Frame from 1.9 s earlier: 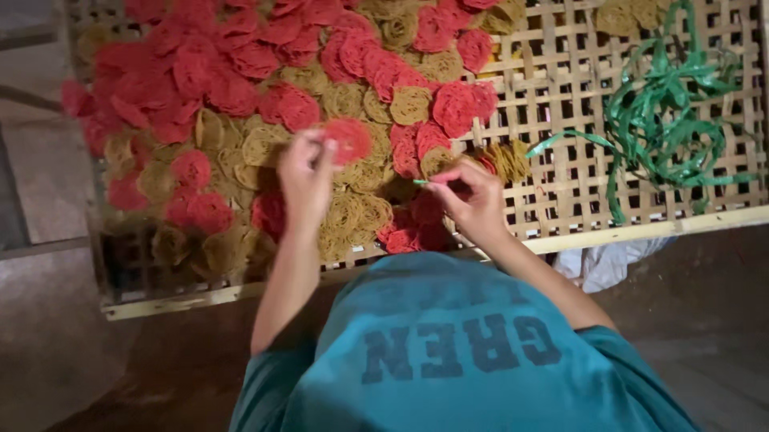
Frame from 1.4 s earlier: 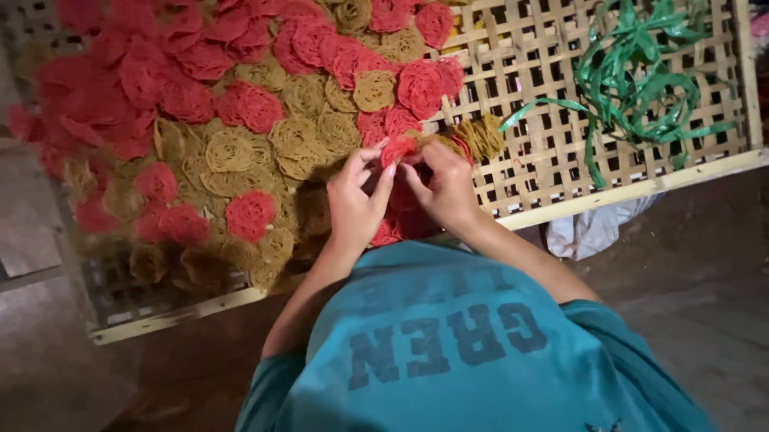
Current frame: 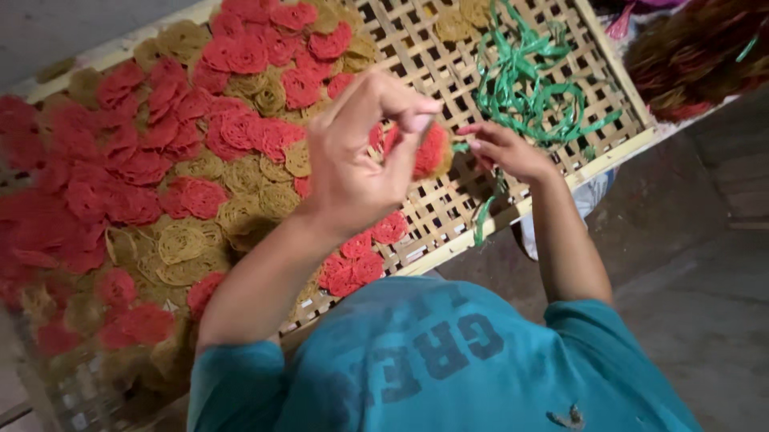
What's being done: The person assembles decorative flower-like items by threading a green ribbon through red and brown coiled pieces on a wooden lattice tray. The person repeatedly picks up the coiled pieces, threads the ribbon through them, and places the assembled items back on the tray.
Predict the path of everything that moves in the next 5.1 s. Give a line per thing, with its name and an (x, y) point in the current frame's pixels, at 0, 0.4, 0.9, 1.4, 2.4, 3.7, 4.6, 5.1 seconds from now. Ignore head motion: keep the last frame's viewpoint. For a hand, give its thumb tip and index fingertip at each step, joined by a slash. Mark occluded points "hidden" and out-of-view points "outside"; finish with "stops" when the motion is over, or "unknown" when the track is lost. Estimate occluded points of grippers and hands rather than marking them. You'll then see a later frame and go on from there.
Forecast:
green ribbon strung with red and brown coils: (442, 150) (459, 167) (456, 152) (465, 154) (462, 153) (453, 165) (452, 151) (455, 150)
red coiled piece: (421, 149) (435, 183) (418, 165) (430, 173) stops
brown coiled piece: hidden hidden hidden hidden (361, 193) (420, 180) stops
brown coiled piece: hidden hidden hidden hidden hidden (231, 224) (332, 211) (332, 212)
left hand: (419, 119)/(414, 122) (435, 116)/(433, 120) (336, 229)/(330, 227) (354, 240)/(345, 241) (345, 218)/(349, 199) (240, 223)/(240, 207) (313, 211)/(326, 189) (320, 217)/(325, 189)
right hand: (473, 145)/(462, 138) (497, 146)/(494, 152) (478, 119)/(470, 98) (366, 240)/(363, 234) (361, 202)/(360, 196) (384, 198)/(379, 201) (366, 207)/(350, 198) (361, 204)/(365, 202)

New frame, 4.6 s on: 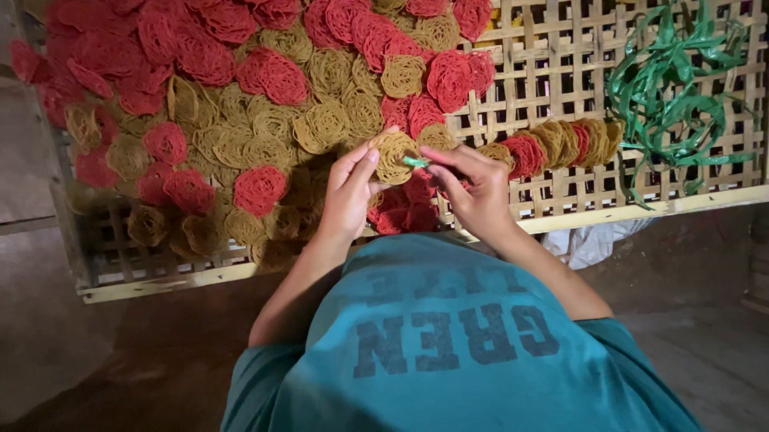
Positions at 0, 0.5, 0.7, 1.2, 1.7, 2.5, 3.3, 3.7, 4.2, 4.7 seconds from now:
brown coiled piece: (393, 157) (399, 159) (402, 159) (414, 155) (415, 160) (440, 166) hidden hidden hidden hidden
brown coiled piece: hidden hidden hidden hidden hidden (272, 130) (278, 141) (276, 125) (427, 135) (438, 158)
left hand: (375, 149)/(395, 131) (386, 160)/(400, 132) (391, 162)/(404, 133) (406, 167)/(416, 138) (396, 174)/(415, 143) (464, 157)/(464, 150) (289, 141)/(272, 133) (277, 119)/(266, 106) (406, 130)/(420, 106) (427, 163)/(439, 145)
right hand: (435, 168)/(425, 152) (431, 162)/(436, 161) (428, 164)/(434, 160) (428, 162)/(434, 166) (429, 164)/(433, 165) (483, 169)/(477, 152) (463, 163)/(467, 162) (455, 164)/(459, 163) (436, 153)/(443, 148) (446, 164)/(454, 138)

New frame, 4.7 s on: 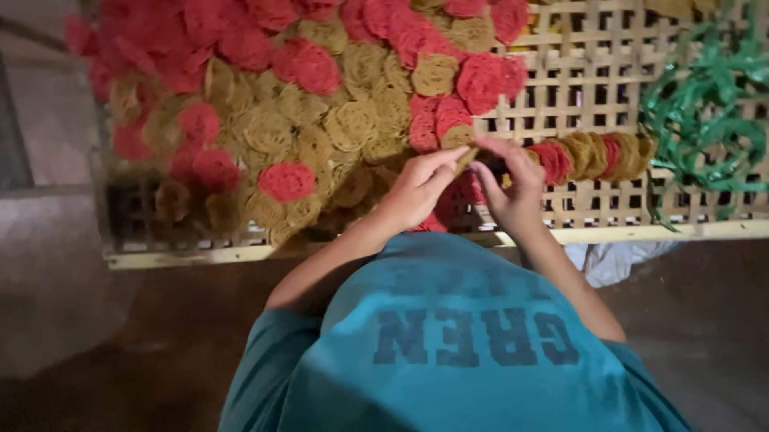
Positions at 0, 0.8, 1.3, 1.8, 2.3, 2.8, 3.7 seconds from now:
green ribbon strung with red and brown coils: (585, 156) (565, 154) (580, 162) (580, 144) (585, 147) (568, 150) (578, 148)
brown coiled piece: (466, 160) (501, 162) (520, 158) stops
brown coiled piece: (312, 145) (312, 145) (317, 149) (442, 140) (454, 155) (499, 162) (510, 158)
left hand: (452, 164)/(466, 147) (485, 171)/(492, 165) (332, 161)/(324, 138) (419, 153)/(434, 139) (443, 166)/(454, 149) (466, 159)/(497, 134) (414, 145)/(401, 126)
right hand: (472, 165)/(483, 141) (512, 173)/(508, 152) (486, 172)/(485, 163) (462, 169)/(461, 162) (463, 169)/(470, 140) (522, 173)/(518, 139) (458, 165)/(457, 154)

